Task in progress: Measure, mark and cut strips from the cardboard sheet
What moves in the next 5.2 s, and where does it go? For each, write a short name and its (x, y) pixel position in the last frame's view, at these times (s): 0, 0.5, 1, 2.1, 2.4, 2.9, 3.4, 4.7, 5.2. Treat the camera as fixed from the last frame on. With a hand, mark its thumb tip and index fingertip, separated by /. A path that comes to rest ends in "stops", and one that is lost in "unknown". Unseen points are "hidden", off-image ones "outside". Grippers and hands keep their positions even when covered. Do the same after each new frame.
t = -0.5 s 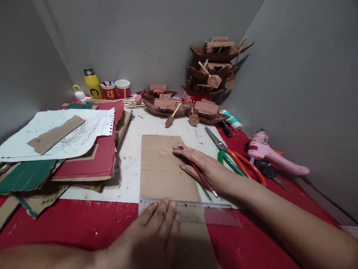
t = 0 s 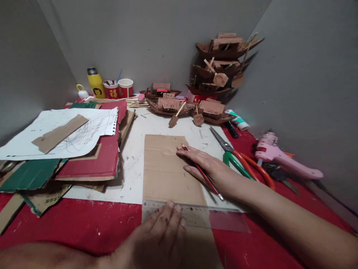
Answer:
clear plastic ruler: (194, 217) (194, 218) (189, 214) (187, 214) (187, 214) (187, 215) (187, 214) (195, 190) (191, 153)
red pencil: (202, 173) (203, 174) (273, 169) (225, 176) (226, 177) (224, 177) (225, 177) (237, 200) (223, 176)
left hand: (175, 241)/(182, 222) (176, 243)/(184, 221) (170, 244)/(184, 223) (176, 247)/(184, 222) (175, 247)/(185, 222) (175, 248)/(184, 223) (175, 245)/(184, 221) (162, 185)/(158, 159) (158, 162)/(142, 146)
right hand: (185, 166)/(176, 154) (186, 167)/(176, 154) (228, 171)/(209, 178) (198, 198)/(201, 201) (198, 196)/(199, 201) (198, 197)/(201, 203) (196, 197)/(199, 200) (234, 208)/(216, 189) (200, 171)/(209, 170)

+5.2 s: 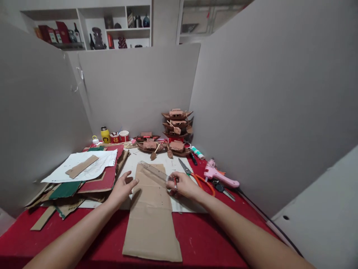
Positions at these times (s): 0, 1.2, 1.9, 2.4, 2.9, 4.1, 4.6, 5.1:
brown cardboard sheet: (151, 203) (158, 221) (170, 233) (172, 228) (154, 227) (177, 223) (174, 234) (174, 234)
clear plastic ruler: (158, 173) (157, 167) (153, 179) (174, 162) (175, 173) (171, 168) (165, 192) (159, 209)
red pencil: (175, 185) (184, 186) (173, 198) (199, 185) (204, 196) (188, 181) (199, 206) (197, 207)
left hand: (140, 178)/(134, 172) (126, 232)/(118, 239) (147, 262)/outside (130, 265)/(139, 238) (112, 249)/(123, 227) (150, 199)/(149, 185) (128, 209)/(132, 184) (141, 224)/(154, 219)
right hand: (163, 183)/(169, 183) (168, 185)/(169, 186) (165, 192)/(165, 185) (185, 179)/(186, 173) (188, 191)/(189, 189) (173, 175)/(173, 178) (182, 199)/(177, 193) unknown

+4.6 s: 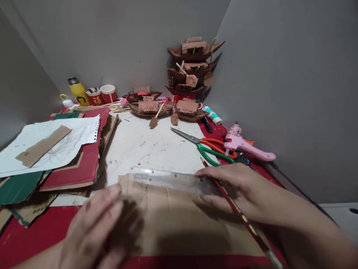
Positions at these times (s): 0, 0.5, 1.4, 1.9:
clear plastic ruler: (173, 181) (162, 196) stops
red pencil: (238, 211) (228, 207) (214, 203) (209, 192)
left hand: (115, 235)/(115, 200) (139, 222)/(157, 213) (142, 225)/(159, 208) (143, 217)/(156, 205)

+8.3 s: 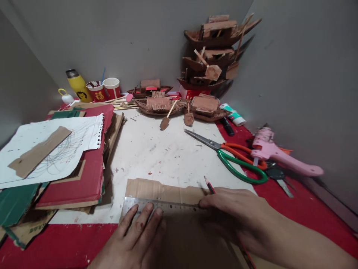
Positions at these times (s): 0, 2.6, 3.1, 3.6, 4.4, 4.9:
clear plastic ruler: (171, 211) (170, 205) (170, 205) (171, 205) (170, 212) (161, 211)
red pencil: (229, 224) hidden hidden hidden (184, 187) (155, 171)
left hand: (157, 251)/(165, 227) (150, 239)/(162, 221) (151, 240)/(163, 221) (152, 242)/(165, 221) (159, 265)/(166, 217) (155, 240)/(167, 219)

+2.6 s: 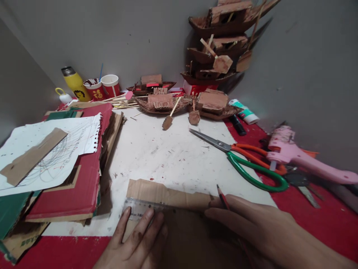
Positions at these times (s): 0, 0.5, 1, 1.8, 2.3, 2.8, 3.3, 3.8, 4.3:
clear plastic ruler: (173, 214) (173, 215) (175, 216) (173, 223) (163, 222) (162, 221) (170, 222) (174, 221) (174, 221)
red pencil: hidden hidden hidden (190, 201) (157, 179) (152, 179) (148, 177) (155, 174) (165, 175)
left hand: (151, 254)/(165, 234) (152, 256)/(166, 233) (154, 260)/(169, 235) outside/(169, 230) (157, 256)/(170, 231) (152, 254)/(170, 234) (154, 259)/(171, 233) (160, 267)/(170, 231) outside/(168, 231)

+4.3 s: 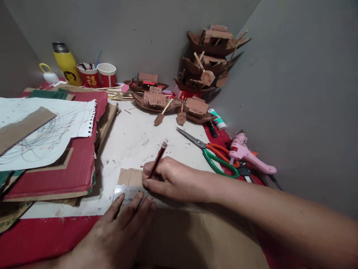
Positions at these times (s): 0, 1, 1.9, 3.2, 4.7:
brown cardboard sheet: (179, 220) (179, 220) (179, 220) (179, 220) (185, 212)
clear plastic ruler: (159, 202) (157, 198) (157, 197) (160, 198) (179, 197)
red pencil: (157, 161) (182, 165) (203, 171) (259, 190) (226, 237)
left hand: (146, 258)/(154, 209) (149, 259)/(160, 210) (159, 260)/(167, 210) (168, 261)/(171, 207) (134, 212)/(132, 182)
right hand: (148, 183)/(151, 191) (167, 187)/(169, 194) (187, 190)/(189, 199) (226, 196)/(220, 199) (209, 226)/(207, 197)

